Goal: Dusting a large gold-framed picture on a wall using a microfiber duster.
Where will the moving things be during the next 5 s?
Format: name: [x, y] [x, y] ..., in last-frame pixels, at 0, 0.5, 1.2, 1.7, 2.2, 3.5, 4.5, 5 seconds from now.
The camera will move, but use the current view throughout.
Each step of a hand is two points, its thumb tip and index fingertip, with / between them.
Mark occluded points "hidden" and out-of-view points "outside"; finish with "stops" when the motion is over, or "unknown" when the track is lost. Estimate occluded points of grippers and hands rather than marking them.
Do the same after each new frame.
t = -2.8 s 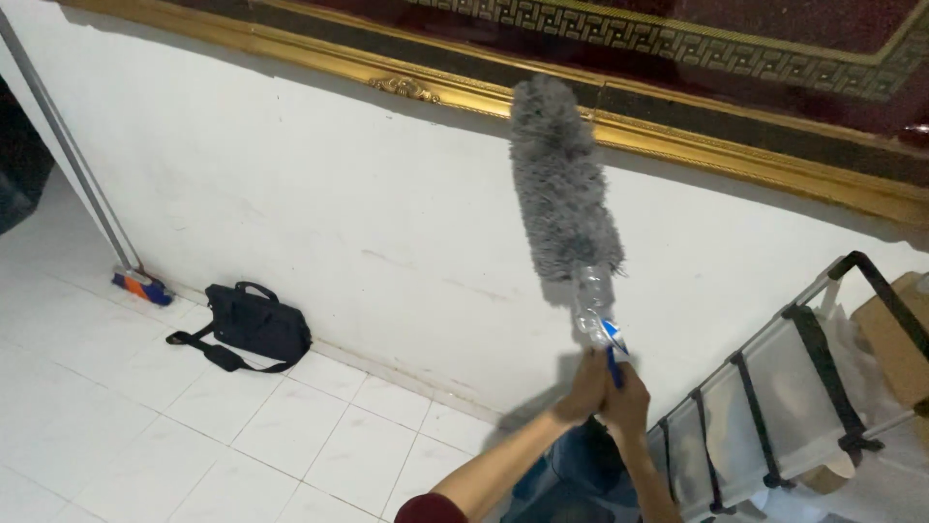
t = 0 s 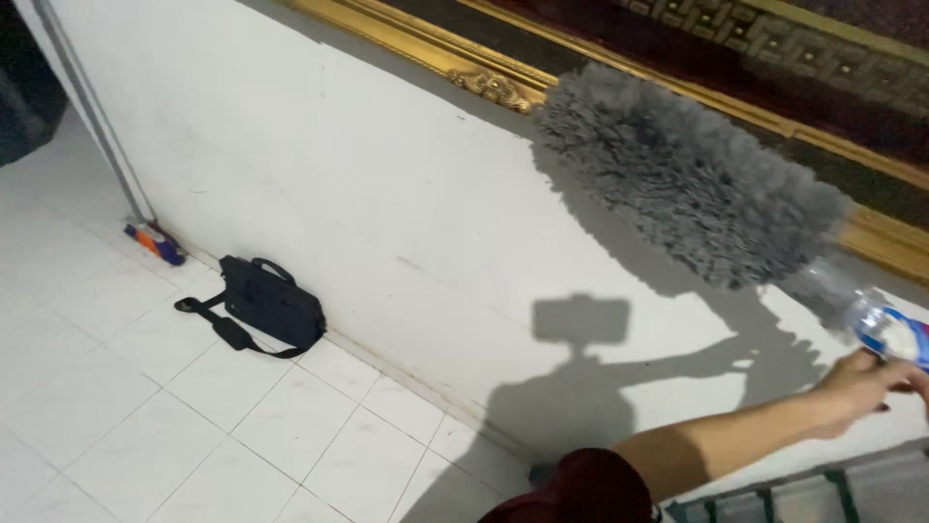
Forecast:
gray microfiber duster with blue handle: [733, 211] [419, 69] [479, 240] [527, 257] [506, 259] [541, 262] [552, 260] [553, 267]
left hand: [913, 361]/[909, 367] [526, 163]/[542, 168] [597, 313]/[609, 315] [615, 361]/[633, 365] [562, 339]/[573, 346] [640, 398]/[636, 392] [645, 422]/[633, 410] [648, 432]/[637, 418]
right hand: [878, 343]/[866, 354] [527, 172]/[546, 159] [603, 322]/[618, 315] [617, 337]/[635, 337] [588, 340]/[600, 360] [641, 417]/[647, 422] [652, 430]/[645, 433] [655, 438]/[644, 448]

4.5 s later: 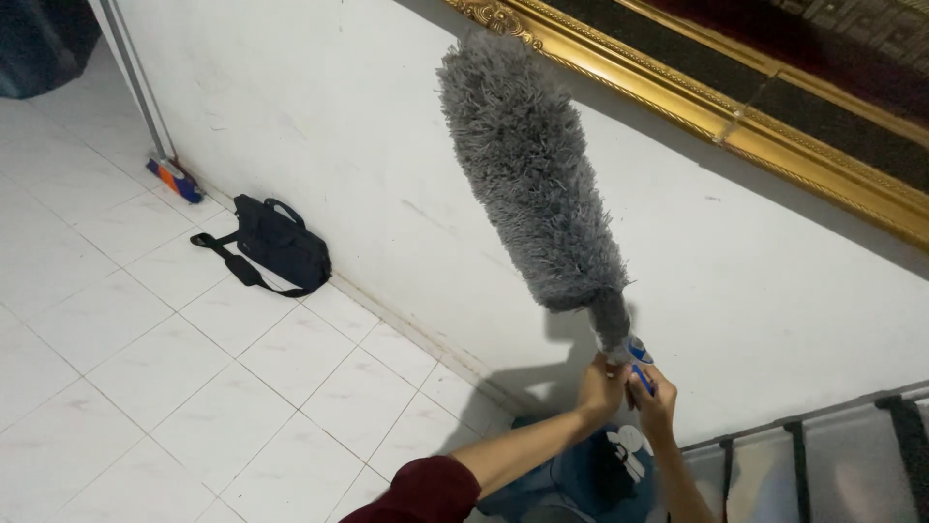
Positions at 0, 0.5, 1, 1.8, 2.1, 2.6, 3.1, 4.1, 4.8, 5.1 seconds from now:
gray microfiber duster with blue handle: [547, 212] [548, 217] [557, 239] [569, 253] [590, 229] [769, 321] [826, 368] outside [851, 356] [901, 395]
left hand: [628, 365]/[618, 355] [629, 369]/[620, 358] [645, 386]/[627, 374] [648, 391]/[631, 383] [655, 346]/[639, 345] [825, 492]/[791, 476] outside outside [769, 455]/[747, 452] [824, 507]/[788, 495]
right hand: [633, 371]/[627, 375] [636, 377]/[625, 388] [649, 385]/[636, 404] [655, 400]/[643, 413] [663, 367]/[645, 372] outside outside outside [775, 486]/[742, 491] outside

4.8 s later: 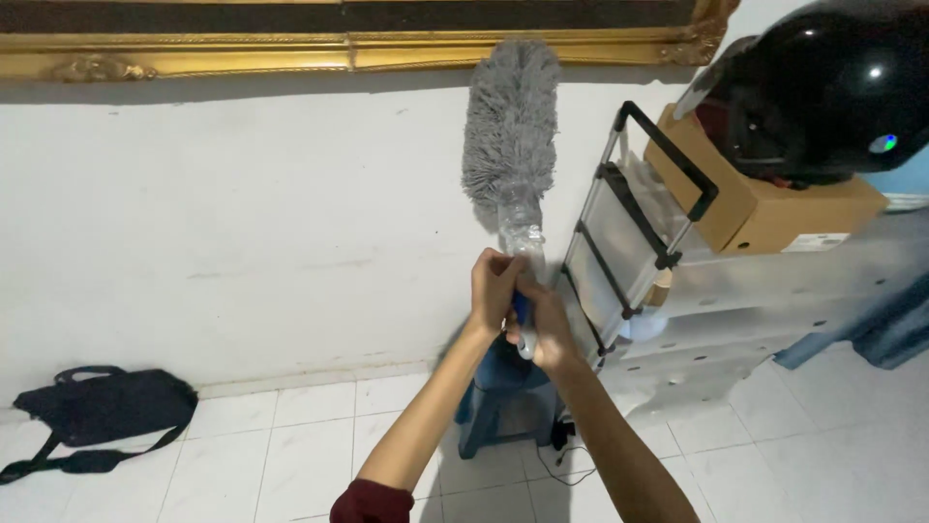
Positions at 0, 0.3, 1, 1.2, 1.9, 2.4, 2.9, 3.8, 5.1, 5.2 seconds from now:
gray microfiber duster with blue handle: [512, 167] [548, 171] [572, 168] [479, 166] [329, 205] [428, 235] [613, 124] [610, 137] [654, 132] [641, 137]
left hand: [524, 260]/[515, 269] [561, 267]/[546, 276] [566, 261]/[553, 269] [478, 269]/[465, 283] [291, 291]/[286, 287] [406, 305]/[407, 286] [565, 221]/[562, 197] [632, 266]/[614, 242] [626, 249]/[619, 227] [613, 255]/[605, 234]
right hand: [523, 276]/[512, 294] [566, 286]/[546, 302] [567, 277]/[547, 292] [479, 285]/[458, 298] [296, 304]/[267, 315] [403, 320]/[378, 333] [560, 237]/[534, 253] [638, 289]/[619, 295] [620, 269]/[606, 273] [610, 277]/[595, 279]

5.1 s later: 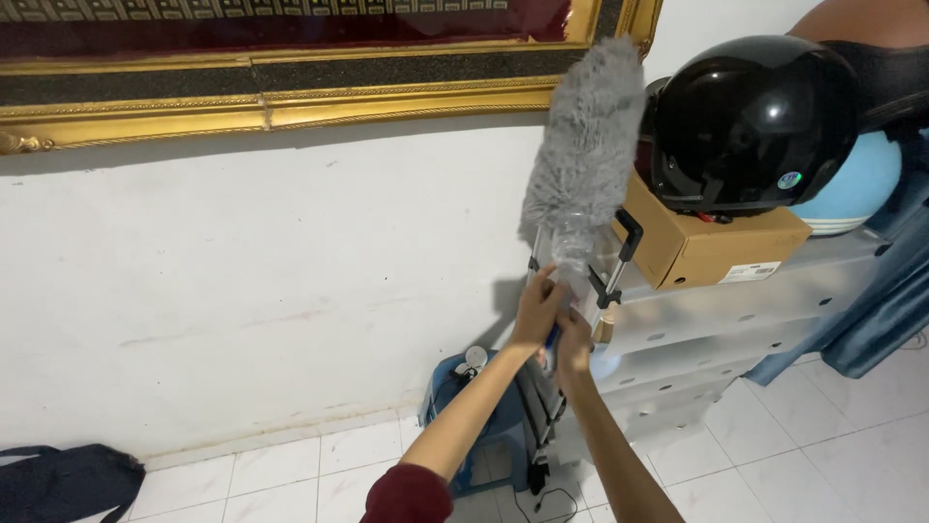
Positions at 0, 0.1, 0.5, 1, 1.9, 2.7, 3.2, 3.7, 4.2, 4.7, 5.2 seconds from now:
gray microfiber duster with blue handle: [578, 177] [566, 183] [407, 233] [527, 203] [528, 167] [571, 138] [462, 142] [187, 165] [316, 63] [494, 24] [249, 28]
left hand: [561, 290]/[556, 268] [550, 297]/[543, 275] [490, 358]/[471, 338] [508, 327]/[501, 304] [508, 287]/[510, 275] [528, 256]/[526, 234] [433, 279]/[436, 256] [305, 277]/[295, 261] [360, 243]/[352, 210] [447, 185]/[443, 163] [376, 161]/[389, 162]
right hand: [558, 310]/[547, 314] [549, 318]/[536, 320] [503, 382]/[507, 385] [509, 346]/[500, 349] [507, 307]/[503, 302] [521, 276]/[512, 276] [434, 303]/[432, 300] [313, 296]/[324, 274] [371, 260]/[376, 259] [436, 210]/[437, 189] [388, 174]/[398, 155]

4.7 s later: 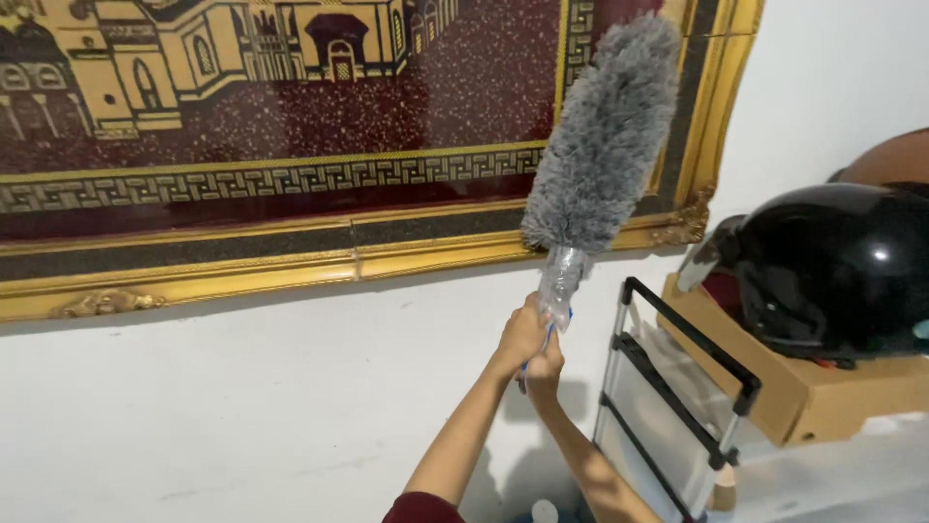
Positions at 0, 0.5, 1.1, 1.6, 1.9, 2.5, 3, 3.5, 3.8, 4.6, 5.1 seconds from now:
gray microfiber duster with blue handle: [589, 174] [371, 183] [523, 142] [625, 171] [456, 114] [265, 227] [489, 154] [269, 97] [65, 223] [402, 111] [281, 141]
left hand: [543, 313]/[536, 292] [467, 289]/[477, 290] [574, 278]/[574, 283] [626, 255]/[619, 258] [517, 229]/[523, 235] [393, 266]/[402, 264] [496, 209]/[498, 230] [336, 198]/[371, 200] [218, 254]/[262, 232] [424, 204]/[437, 220] [310, 251]/[329, 259]
right hand: [535, 339]/[534, 317] [483, 303]/[490, 284] [579, 294]/[583, 291] [613, 269]/[617, 272] [529, 256]/[536, 243] [404, 282]/[419, 267] [472, 226]/[460, 229] [336, 222]/[349, 215] [222, 265]/[232, 242] [395, 223]/[402, 226] [288, 270]/[298, 261]

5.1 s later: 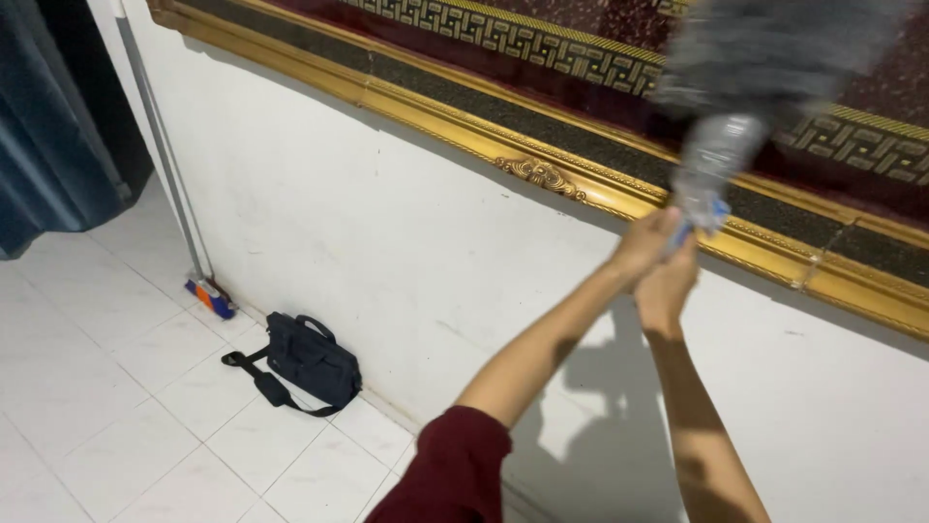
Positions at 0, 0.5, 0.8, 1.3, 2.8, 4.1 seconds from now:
gray microfiber duster with blue handle: [755, 58] [429, 99] [459, 26] [691, 94] [771, 116] [738, 139]
left hand: [675, 210]/[683, 226] [513, 188]/[542, 190] [543, 157]/[567, 163] [603, 212]/[603, 222] [675, 277]/[673, 288] [668, 322]/[669, 331]
right hand: [659, 229]/[667, 221] [512, 206]/[536, 187] [532, 177]/[561, 174] [587, 214]/[571, 224] [643, 282]/[649, 292] [650, 331]/[658, 352]

